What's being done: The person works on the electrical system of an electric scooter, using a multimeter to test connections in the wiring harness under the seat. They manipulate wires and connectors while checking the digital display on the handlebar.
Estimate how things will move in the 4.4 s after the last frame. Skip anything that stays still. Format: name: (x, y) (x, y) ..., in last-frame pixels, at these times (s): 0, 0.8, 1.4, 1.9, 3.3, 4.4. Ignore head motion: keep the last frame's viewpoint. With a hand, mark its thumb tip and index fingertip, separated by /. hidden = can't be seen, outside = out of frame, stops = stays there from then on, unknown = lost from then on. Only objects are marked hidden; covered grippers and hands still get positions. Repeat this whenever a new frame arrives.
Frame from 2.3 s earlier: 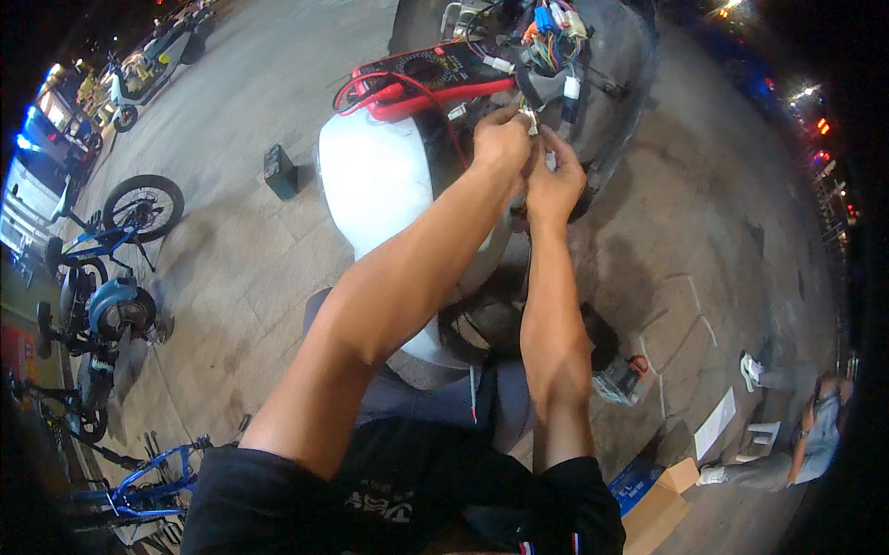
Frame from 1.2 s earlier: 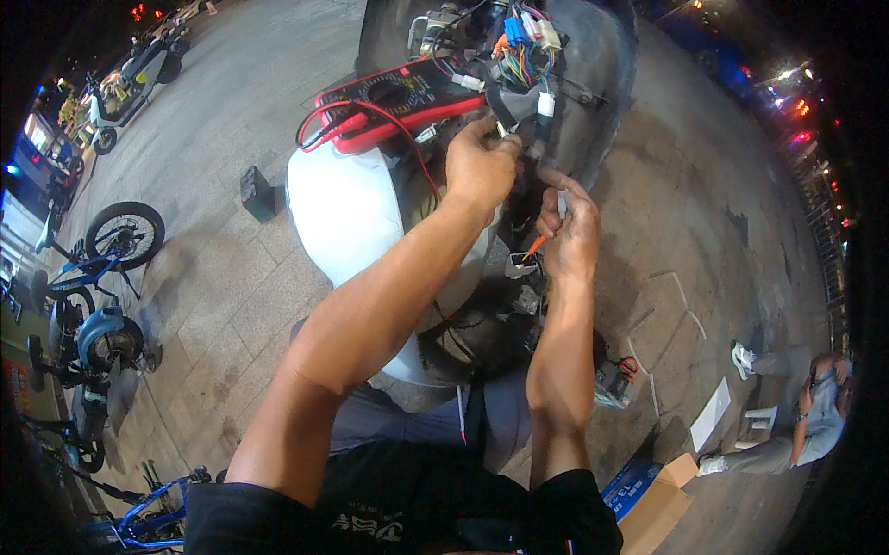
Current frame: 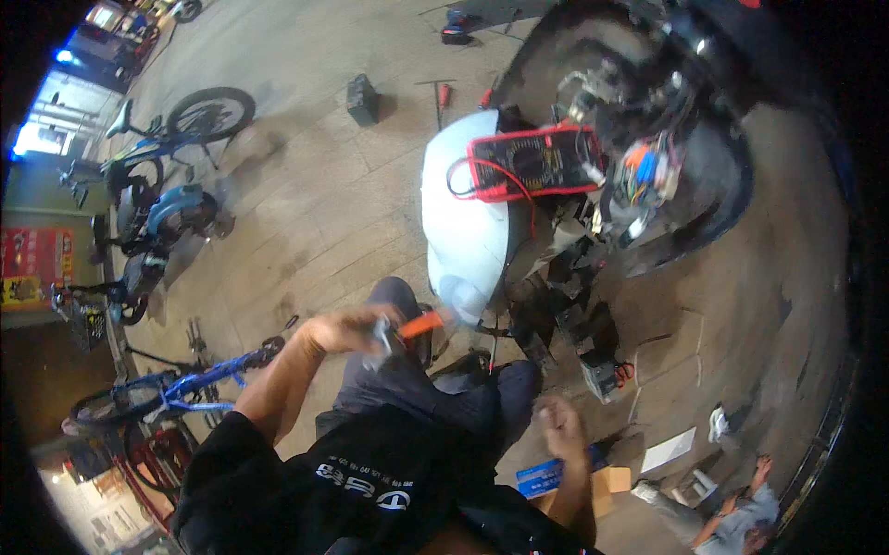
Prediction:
small silver module with orange wires: (388, 339) (326, 141) (342, 128) outside hidden hidden
black and white electric scooter: (597, 153) (597, 153) (597, 153) (597, 153) (597, 153) outside
left hand: (378, 355)/(403, 332) (333, 144)/(327, 152) (348, 129)/(333, 131) outside (537, 58)/(549, 69) unknown
right hand: (543, 409)/(539, 402) (434, 371)/(442, 370) (279, 192)/(287, 216) (312, 148)/(327, 162) unknown

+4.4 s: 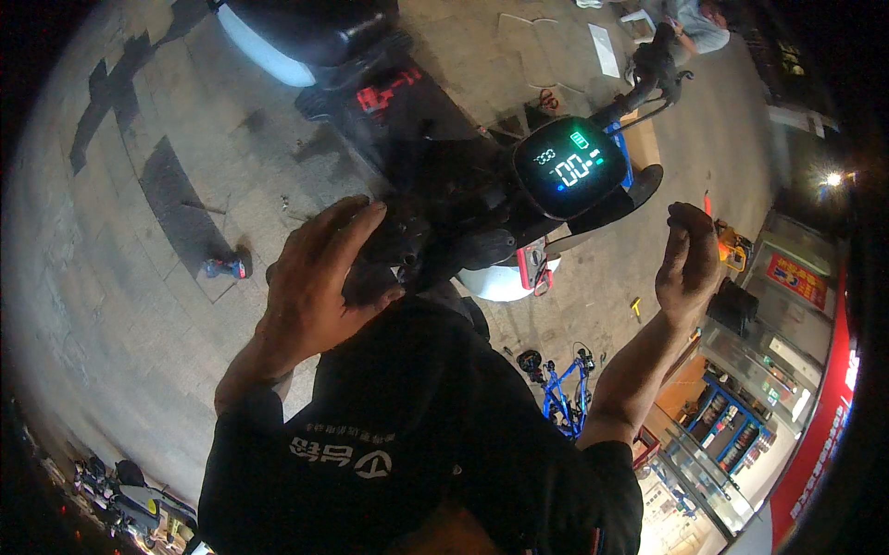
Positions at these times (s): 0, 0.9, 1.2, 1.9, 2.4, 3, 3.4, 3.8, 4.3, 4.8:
left hand: (393, 286)/(377, 207) (409, 270)/(385, 186) (402, 272)/(383, 186) (396, 266)/(392, 188) (395, 262)/(392, 188) (392, 264)/(395, 198) (392, 263)/(397, 193) (389, 262)/(394, 192) (395, 268)/(387, 193) (394, 268)/(379, 182)
right hand: (681, 227)/(677, 210) (657, 257)/(654, 246) (648, 263)/(645, 251) (544, 309)/(541, 300) (542, 304)/(540, 296) (543, 304)/(539, 299) (538, 306)/(535, 299) (539, 303)/(535, 296) (540, 299)/(535, 292) (542, 297)/(536, 289)

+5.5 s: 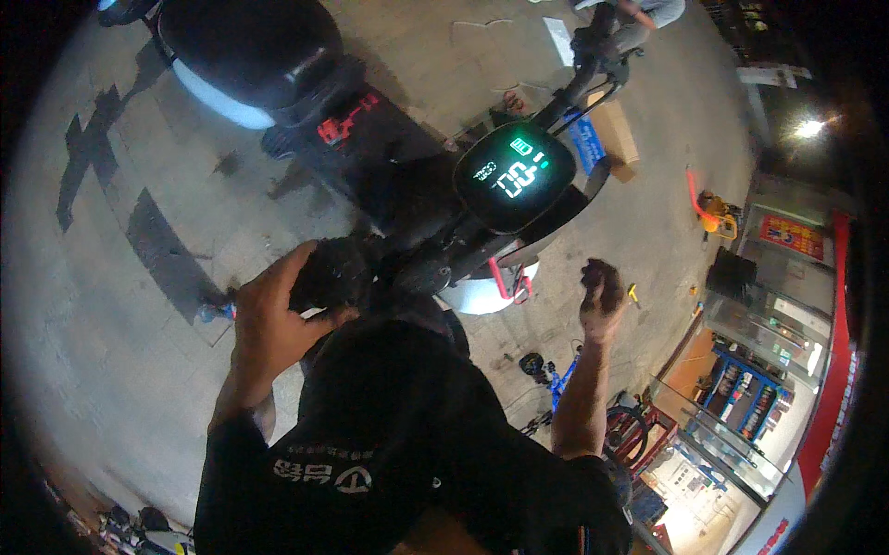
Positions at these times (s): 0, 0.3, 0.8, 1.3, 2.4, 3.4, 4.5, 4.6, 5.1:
black and white electric scooter: (414, 191) (411, 191) (407, 192) (409, 191) (412, 191) (396, 192) (395, 190) (396, 193) (403, 197)
left hand: (349, 311)/(318, 242) (345, 311)/(318, 239) (345, 311)/(322, 232) (337, 313)/(323, 229) (349, 308)/(329, 226) (357, 317)/(331, 232) stops
right hand: (596, 271)/(589, 262) (659, 131)/(655, 116) (602, 47)/(598, 28) (600, 51)/(597, 32) (602, 49)/(593, 27) (585, 59)/(578, 37) (586, 60)/(581, 36) (584, 58)/(579, 36) (581, 35)/(605, 7)

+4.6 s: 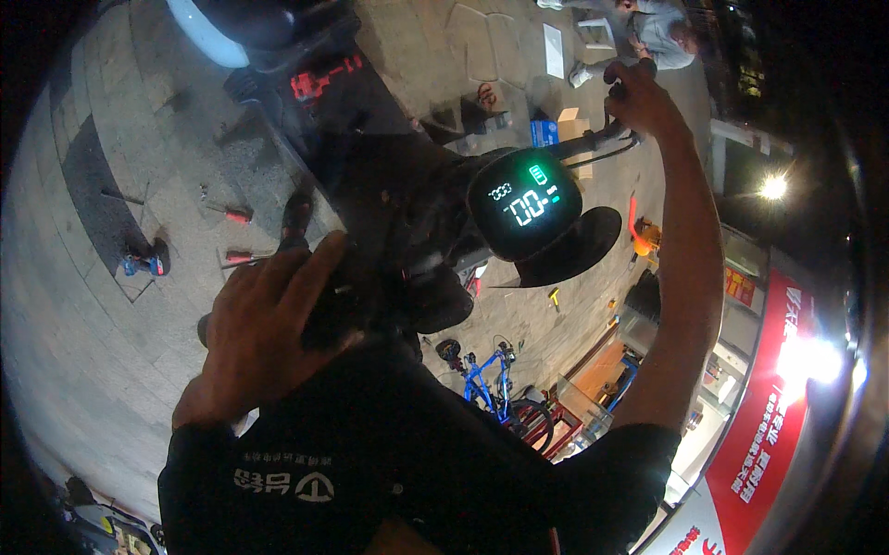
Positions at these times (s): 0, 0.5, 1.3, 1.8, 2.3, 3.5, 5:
black and white electric scooter: (396, 187) (399, 191) (399, 195) (406, 189) (409, 181) (422, 149) (422, 158)
left hand: (344, 332)/(336, 235) (341, 330)/(331, 234) (338, 329)/(334, 232) (339, 328)/(332, 232) (341, 332)/(328, 234) (336, 318)/(322, 240) (335, 337)/(316, 245)
right hand: (610, 100)/(610, 77) (609, 74)/(641, 57) (602, 71)/(638, 57) (629, 67)/(620, 89) (619, 72)/(615, 89) (621, 111)/(632, 77) (619, 83)/(615, 81)

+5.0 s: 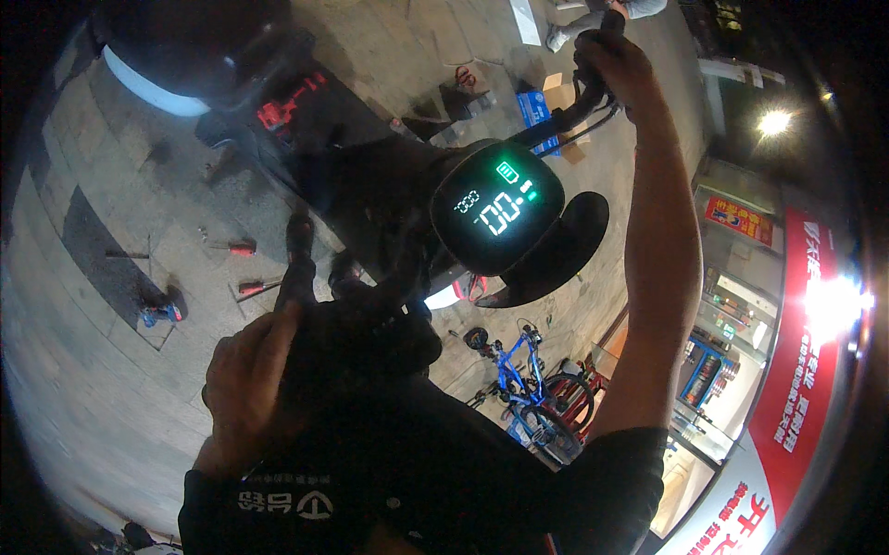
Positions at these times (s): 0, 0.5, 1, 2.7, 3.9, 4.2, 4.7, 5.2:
black and white electric scooter: (372, 187) (372, 196) (373, 196) (378, 205) (355, 232) (362, 222) (379, 224) (360, 218)
left hand: (321, 386)/(283, 306) (322, 377)/(281, 299) (322, 373)/(283, 297) (324, 373)/(287, 303) (331, 372)/(301, 310) (327, 371)/(305, 318) (323, 359)/(291, 306) (319, 369)/(280, 305)
right hand: (585, 45)/(581, 43) (585, 38)/(581, 37) (589, 45)/(582, 41) (583, 38)/(579, 41) (583, 41)/(578, 33) (585, 39)/(581, 34) (577, 32)/(575, 45) (586, 32)/(585, 22)

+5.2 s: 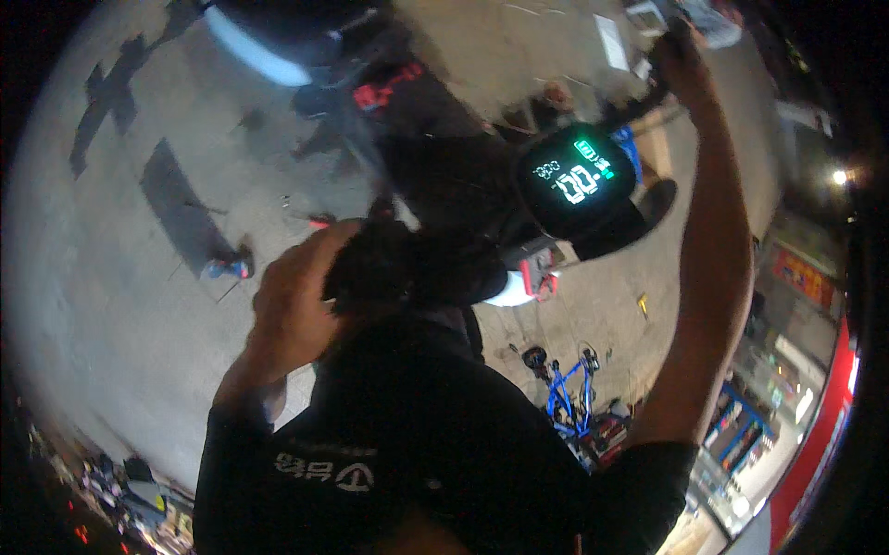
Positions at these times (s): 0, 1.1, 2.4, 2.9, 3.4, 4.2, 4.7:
black and white electric scooter: (447, 173) (433, 165) (441, 152) (466, 160) (464, 164) (477, 171) (509, 194)
left hand: (380, 301)/(358, 225) (378, 310)/(366, 222) (374, 309)/(370, 216) (381, 307)/(377, 215) (370, 305)/(358, 217) (363, 303)/(361, 212) (320, 265)/(312, 203)
right hand: (658, 41)/(657, 32) (666, 52)/(664, 47) (664, 50)/(661, 49) (657, 41)/(655, 51) (647, 44)/(659, 48) (668, 43)/(675, 43) (620, 271)/(619, 255)

